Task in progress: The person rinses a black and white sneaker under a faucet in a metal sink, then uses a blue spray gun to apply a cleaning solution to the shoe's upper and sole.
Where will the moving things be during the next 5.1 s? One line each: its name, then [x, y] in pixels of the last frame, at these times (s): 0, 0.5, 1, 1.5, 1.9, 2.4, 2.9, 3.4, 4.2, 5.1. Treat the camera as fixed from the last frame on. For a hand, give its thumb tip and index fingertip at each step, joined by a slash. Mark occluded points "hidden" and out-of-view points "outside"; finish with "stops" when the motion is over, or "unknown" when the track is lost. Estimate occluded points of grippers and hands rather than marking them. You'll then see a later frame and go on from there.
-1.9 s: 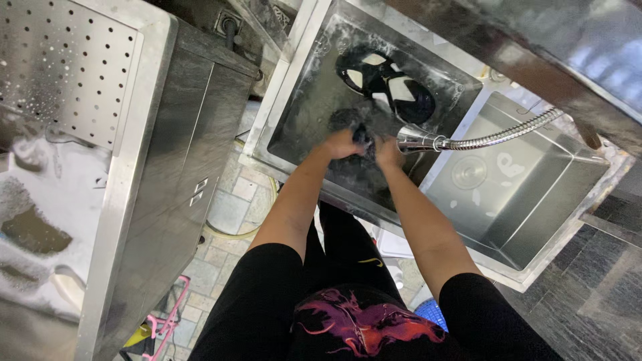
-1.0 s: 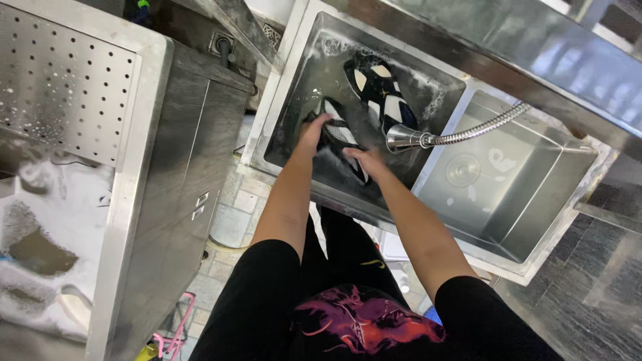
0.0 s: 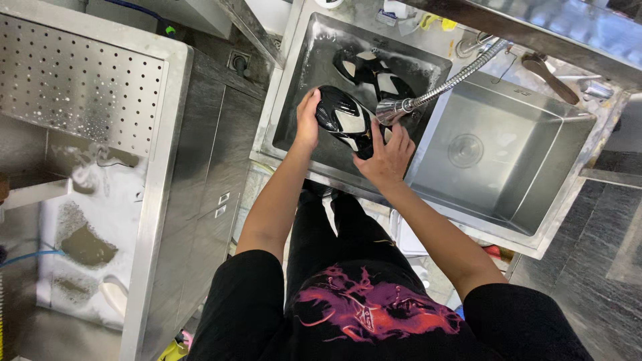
black and white sneaker: [347, 121] [336, 131] [342, 144] [344, 128] [345, 119] [343, 149] [457, 186] [450, 183] [448, 184] [438, 190]
left hand: [317, 82]/[329, 79] [325, 104]/[306, 105] [336, 116]/[322, 125] [325, 91]/[328, 94] [308, 71]/[335, 72] [309, 110]/[330, 114] [443, 183]/[444, 151] [431, 181]/[438, 146] [446, 185]/[436, 176] [449, 165]/[440, 167]
right hand: [355, 152]/[373, 119] [341, 137]/[345, 116] [356, 117]/[371, 134] [349, 123]/[351, 126] [348, 150]/[385, 122] [346, 179]/[372, 147] [457, 211]/[489, 185] [463, 188]/[471, 174] [457, 184]/[488, 168] [461, 145]/[461, 137]

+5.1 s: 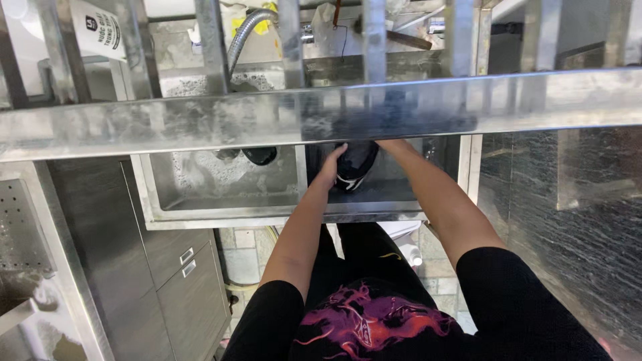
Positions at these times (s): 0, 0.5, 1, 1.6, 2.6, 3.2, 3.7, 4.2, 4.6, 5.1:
black and white sneaker: [356, 163] [357, 164] [353, 161] [356, 148] [350, 164] [353, 154] [366, 150] [369, 144] [370, 122] [410, 105]
left hand: [352, 135]/[356, 138] [361, 133]/[349, 126] [346, 135]/[339, 125] [361, 142]/[338, 118] [345, 129]/[351, 131] [339, 100]/[335, 101] [341, 125]/[335, 122] [356, 136]/[339, 106] [368, 160]/[353, 113] [368, 132]/[379, 78]
right hand: [352, 111]/[353, 102] [340, 144]/[341, 134] [337, 125]/[341, 116] [324, 126]/[329, 109] [338, 148]/[339, 141] [342, 171]/[348, 153] [372, 165]/[380, 150] [393, 129]/[387, 129] [390, 127]/[366, 123] [414, 102]/[378, 99]

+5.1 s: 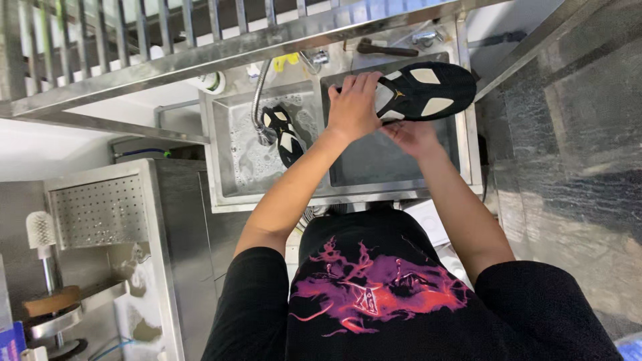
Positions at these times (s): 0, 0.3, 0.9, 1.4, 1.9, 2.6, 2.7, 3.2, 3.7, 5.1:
black and white sneaker: [409, 93] [422, 97] [396, 113] [387, 94] [366, 79] [352, 105] [343, 113] [297, 100] [227, 178] outside
left hand: [376, 117]/[378, 72] [384, 118]/[384, 63] [375, 146]/[364, 98] [373, 130]/[364, 81] [364, 119]/[346, 80] [360, 128]/[342, 82] [359, 126]/[339, 85] [332, 111]/[305, 76] [274, 150]/[243, 123] outside
right hand: [414, 92]/[387, 95] [427, 89]/[400, 82] [409, 112]/[392, 115] [413, 104]/[396, 109] [430, 99]/[425, 92] [454, 84]/[437, 75] [464, 82]/[438, 75] [398, 99]/[389, 105] [332, 142]/[328, 143] outside

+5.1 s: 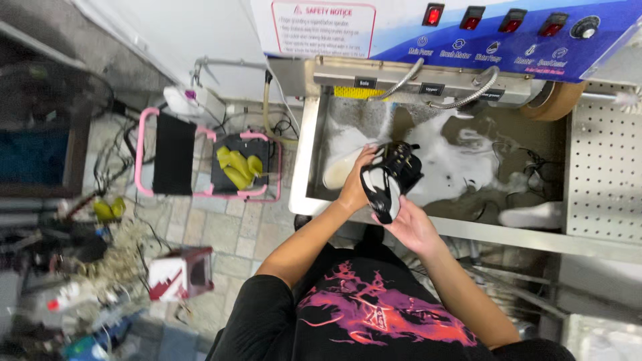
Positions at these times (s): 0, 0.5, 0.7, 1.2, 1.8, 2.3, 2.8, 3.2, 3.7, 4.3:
black and white sneaker: [390, 180] [345, 192] [345, 201] [349, 227] [361, 241] [397, 238] [400, 237] [404, 248] [404, 248] [401, 254]
blue spray gun with white bottle: hidden outside outside outside outside [195, 117] [291, 213] [341, 237] [409, 330] [397, 353]
left hand: [386, 184]/[375, 157] [342, 209]/[350, 173] [343, 204]/[353, 184] outside outside [216, 147]/[211, 123] [293, 238]/[292, 224] [334, 269]/[336, 252] [352, 305]/[368, 302] [373, 237]/[375, 239]
right hand: [402, 197]/[383, 191] [349, 226]/[364, 205] [342, 229]/[374, 208] [339, 246]/[386, 228] [360, 253]/[395, 239] [377, 238]/[414, 244] [370, 232]/[399, 242] [373, 267]/[394, 258] [375, 341]/[387, 333] outside/[378, 356]

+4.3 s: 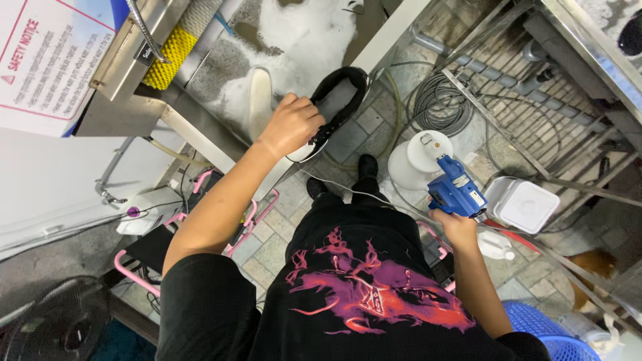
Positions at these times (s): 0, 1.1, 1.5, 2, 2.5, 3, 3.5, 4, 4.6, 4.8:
black and white sneaker: [329, 110] [242, 134] [226, 143] [238, 147] [173, 120] [183, 106] [195, 101] [202, 94] stops
blue spray gun with white bottle: [443, 178] [402, 126] [385, 130] [385, 154] [373, 174] [385, 193] [404, 184] [409, 182] [413, 181] [408, 177]
left hand: [315, 129]/[318, 127] [212, 133]/[222, 141] [226, 154]/[230, 143] [208, 154]/[238, 135] [162, 146]/[174, 113] [174, 124]/[185, 93] [185, 122]/[198, 92] [190, 113]/[205, 85] [200, 107]/[213, 76] [202, 105]/[218, 75]
right hand: [431, 213]/[435, 198] [408, 169]/[400, 146] [395, 169]/[388, 151] [386, 185]/[388, 177] [377, 208]/[380, 191] [392, 224]/[391, 200] [402, 216]/[406, 197] [406, 214]/[410, 194] [412, 215]/[416, 188] [409, 211]/[410, 190]

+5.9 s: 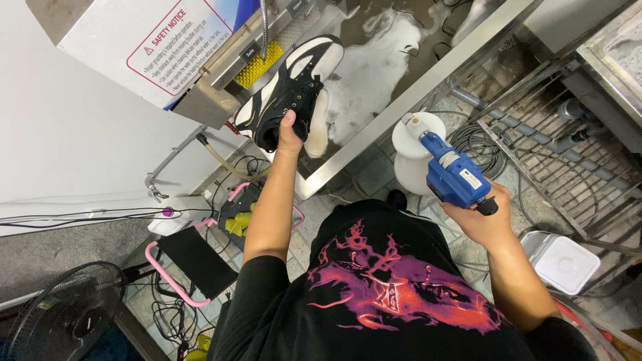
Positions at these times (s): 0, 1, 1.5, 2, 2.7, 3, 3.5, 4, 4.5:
black and white sneaker: [287, 90] [290, 90] [287, 87] [283, 84] stops
blue spray gun with white bottle: [446, 166] [439, 168] [438, 174] [438, 176] [449, 176] [448, 178] [452, 179] [444, 175] [434, 186]
left hand: [290, 109]/[303, 88] [294, 109]/[305, 88] [294, 109]/[302, 89] [291, 108]/[298, 89] [284, 102]/[291, 82] [278, 101]/[288, 80] [257, 102]/[275, 79] [251, 100]/[268, 78] [257, 100]/[276, 78]
right hand: [444, 203]/[449, 184] [439, 206]/[443, 183] [439, 210]/[443, 189] [440, 213]/[443, 189] [444, 213]/[449, 195] [448, 215]/[451, 191] [450, 213]/[453, 192] [444, 209]/[452, 182] [434, 218]/[442, 187]

